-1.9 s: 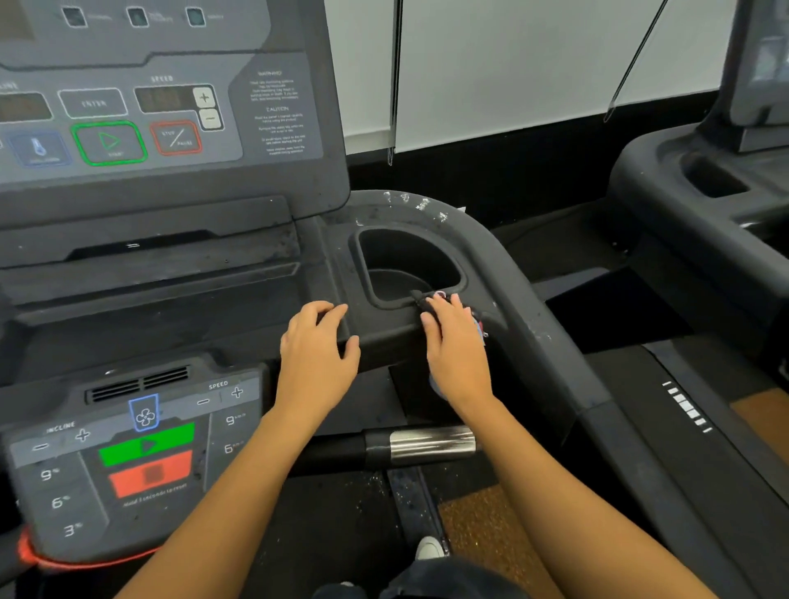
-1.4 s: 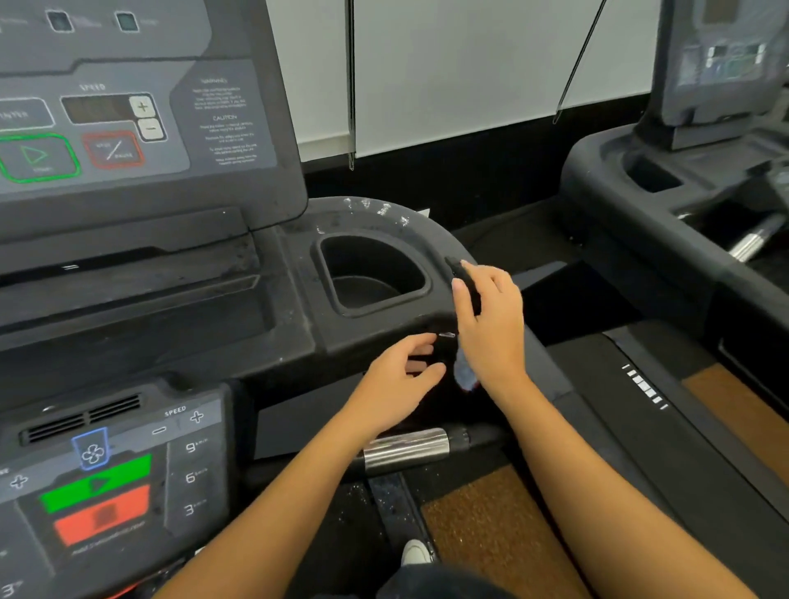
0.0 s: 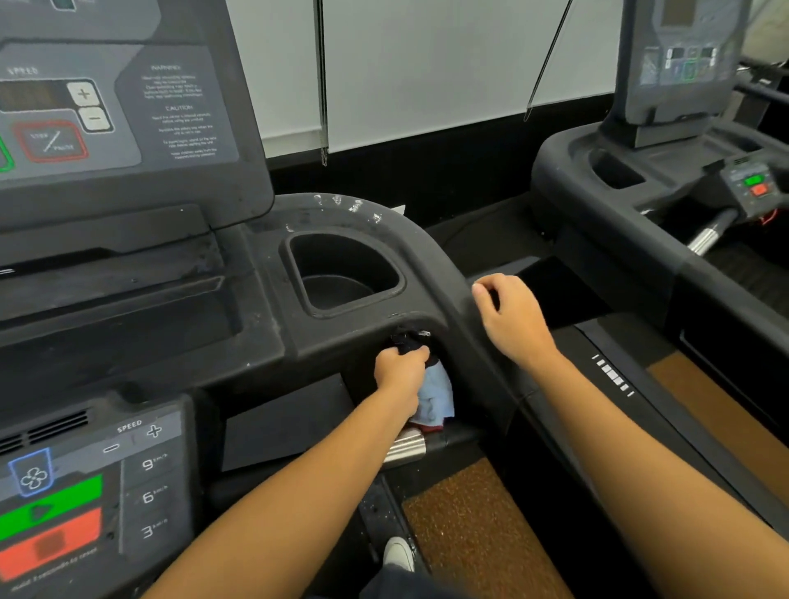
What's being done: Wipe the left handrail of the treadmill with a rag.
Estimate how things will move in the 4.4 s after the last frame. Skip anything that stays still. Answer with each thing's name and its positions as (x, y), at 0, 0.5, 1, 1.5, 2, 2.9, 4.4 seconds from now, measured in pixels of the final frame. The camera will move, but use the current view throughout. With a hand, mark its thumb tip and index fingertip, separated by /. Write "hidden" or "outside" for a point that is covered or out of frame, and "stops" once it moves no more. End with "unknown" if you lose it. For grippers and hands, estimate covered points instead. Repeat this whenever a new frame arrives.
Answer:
blue, black and red rag: (428, 385) (420, 406) (386, 397) (415, 383) (403, 300) (356, 322) (293, 321)
left hand: (427, 349)/(419, 353) (427, 359)/(424, 356) (436, 366)/(434, 350) (442, 350)/(431, 351) (408, 296)/(384, 263) (350, 304)/(327, 300) (289, 324)/(265, 297)
right hand: (476, 287)/(474, 290) (463, 299)/(464, 290) (459, 298)/(464, 290) (458, 301)/(464, 291) (459, 297)/(460, 292) (436, 276)/(438, 273) (336, 284)/(330, 277)

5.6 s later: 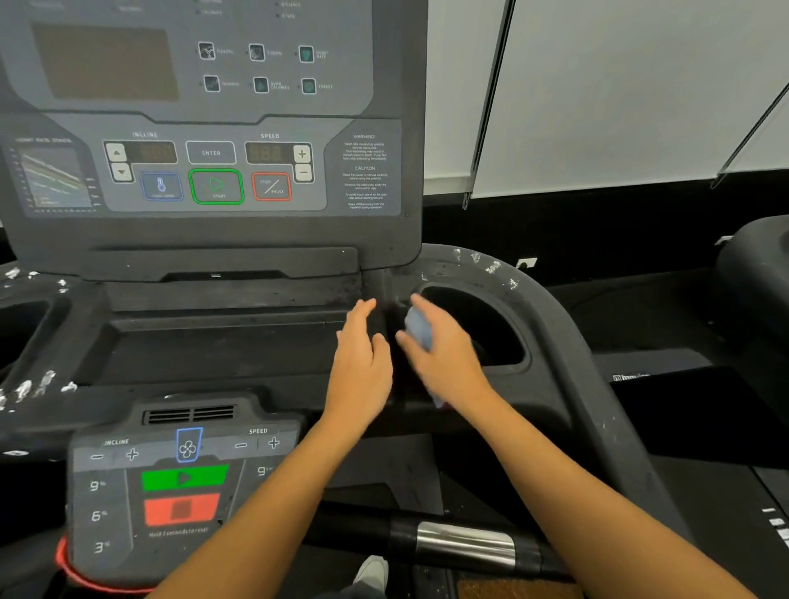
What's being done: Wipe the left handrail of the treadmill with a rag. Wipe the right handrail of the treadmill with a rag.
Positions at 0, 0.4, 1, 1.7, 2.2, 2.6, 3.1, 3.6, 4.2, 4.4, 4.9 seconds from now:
blue, black and red rag: (420, 333) (402, 313) (407, 305) (406, 313) (408, 312) (411, 305) (469, 281) (443, 274) (449, 278) (482, 278) (471, 261)
left hand: (378, 330)/(372, 293) (383, 342)/(377, 310) (387, 339)/(384, 310) (390, 342)/(384, 312) (390, 341)/(385, 313) (389, 342)/(384, 312) (388, 340)/(384, 310) (404, 324)/(408, 292) (411, 323)/(410, 295) stops
right hand: (399, 329)/(414, 293) (389, 297)/(397, 283) (393, 271)/(411, 252) (382, 272)/(380, 268) (384, 275)/(384, 268) (393, 263)/(399, 239) (468, 262)/(480, 245) (434, 279)/(413, 269) (423, 281)/(416, 272) (456, 278)/(446, 270) (464, 262)/(462, 251)

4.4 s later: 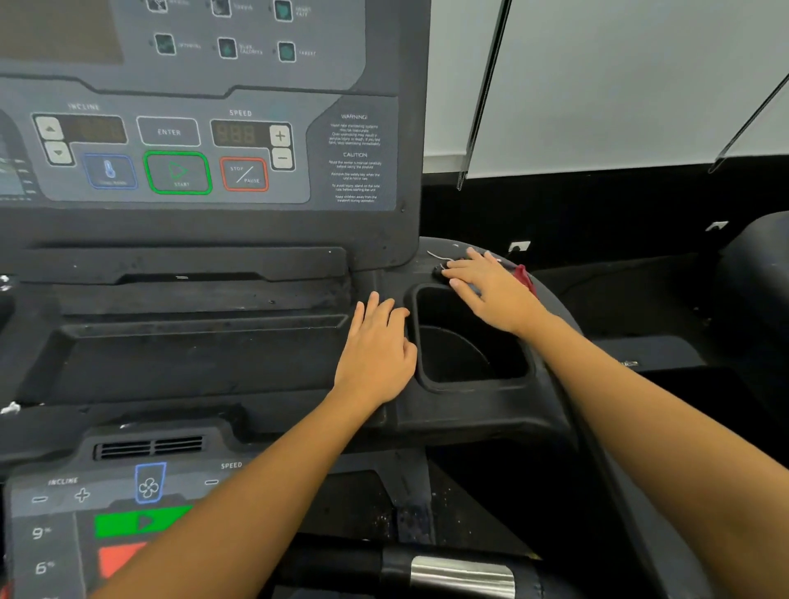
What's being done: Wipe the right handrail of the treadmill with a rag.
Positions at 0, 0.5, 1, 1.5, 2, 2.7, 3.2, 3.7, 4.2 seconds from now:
blue, black and red rag: (483, 278) (472, 259) (485, 255) (472, 253) (529, 310) (531, 319) (511, 304) (556, 387) (481, 312)
right hand: (455, 278)/(443, 267) (465, 260)/(462, 247) (479, 253)/(481, 246) (458, 260)/(468, 237) (517, 311)/(527, 292) (518, 320)/(523, 302) (501, 304)/(499, 290) (540, 414)/(562, 364) (495, 325)/(486, 298)

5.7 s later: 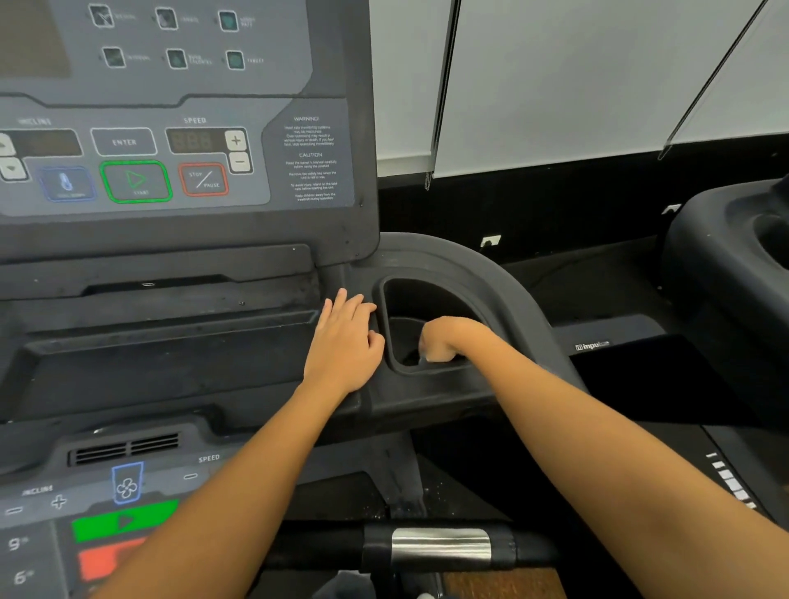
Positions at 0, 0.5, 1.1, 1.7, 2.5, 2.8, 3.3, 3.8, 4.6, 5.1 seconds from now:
blue, black and red rag: (429, 358) (440, 356) (478, 334) (542, 361) (431, 372) (342, 351) (317, 339) (320, 350) (285, 359) (275, 344)
left hand: (373, 324)/(372, 294) (372, 321)/(372, 293) (373, 322)/(372, 293) (370, 325)/(372, 296) (461, 376)/(404, 310) (353, 355)/(316, 296) (365, 343)/(332, 298) (369, 363)/(343, 311) (324, 360)/(288, 324) (313, 349)/(292, 314)
right hand: (429, 362)/(430, 356) (413, 371)/(432, 370) (494, 324)/(476, 322) (565, 393)/(511, 370) (458, 329)/(403, 329) (376, 319)/(341, 333) (372, 318)/(381, 300) (373, 315)/(384, 292) (369, 321)/(383, 294) (361, 321)/(375, 299)

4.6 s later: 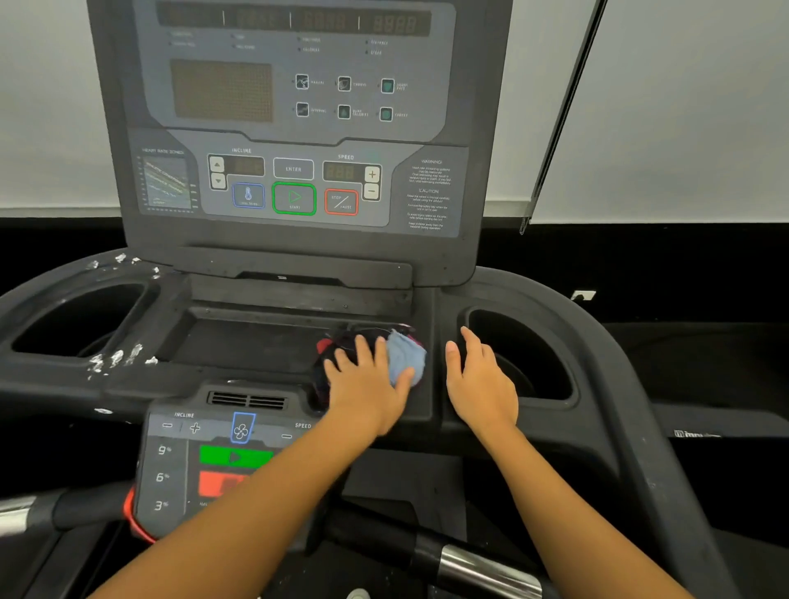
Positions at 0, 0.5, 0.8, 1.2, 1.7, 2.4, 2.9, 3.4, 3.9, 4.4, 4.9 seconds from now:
blue, black and red rag: (372, 361) (366, 347) (334, 344) (357, 347) (358, 365) (316, 374) (300, 357) (315, 310) (343, 321) (271, 331) (269, 333)
left hand: (405, 369)/(379, 332) (397, 358)/(385, 324) (358, 355)/(348, 321) (339, 361)/(352, 314) (347, 368)/(384, 360) (274, 374)/(324, 383) (304, 357)/(320, 347) (274, 331)/(315, 322) (333, 340)/(357, 320) (257, 354)/(274, 331) (263, 336)/(271, 312)
right hand: (452, 342)/(468, 321) (444, 341)/(460, 324) (447, 343)/(461, 326) (413, 329)/(412, 314) (383, 326)/(385, 317) (382, 330)/(385, 323) (378, 331)/(382, 325) (379, 330)/(380, 332) (369, 334)/(379, 333) (368, 337)/(379, 332) (328, 327)/(334, 310)

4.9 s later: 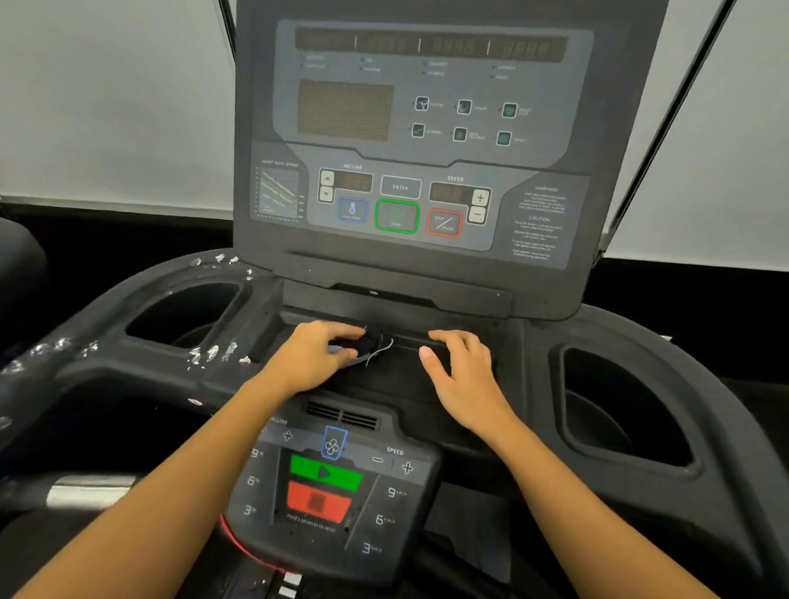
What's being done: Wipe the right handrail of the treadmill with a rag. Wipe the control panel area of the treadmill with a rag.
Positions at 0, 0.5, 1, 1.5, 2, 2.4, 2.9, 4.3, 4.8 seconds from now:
blue, black and red rag: (357, 347) (335, 321) (310, 347) (295, 326) (288, 324) (275, 322) (258, 342) (222, 327) (192, 354)
left hand: (352, 349)/(361, 326) (283, 324)/(302, 305) (170, 343)/(170, 333) (185, 343)/(193, 341) (189, 342)/(191, 361) (188, 337)/(181, 364) (188, 338)/(181, 364) (178, 335)/(194, 351) (158, 323)/(195, 325)
right hand: (423, 349)/(426, 331) (318, 288)/(327, 274) (284, 347)/(287, 330) (282, 333)/(281, 316) (275, 326)/(274, 312) (267, 322)/(264, 311) (245, 349)/(233, 342) (207, 328)/(216, 322) (176, 354)/(185, 346)

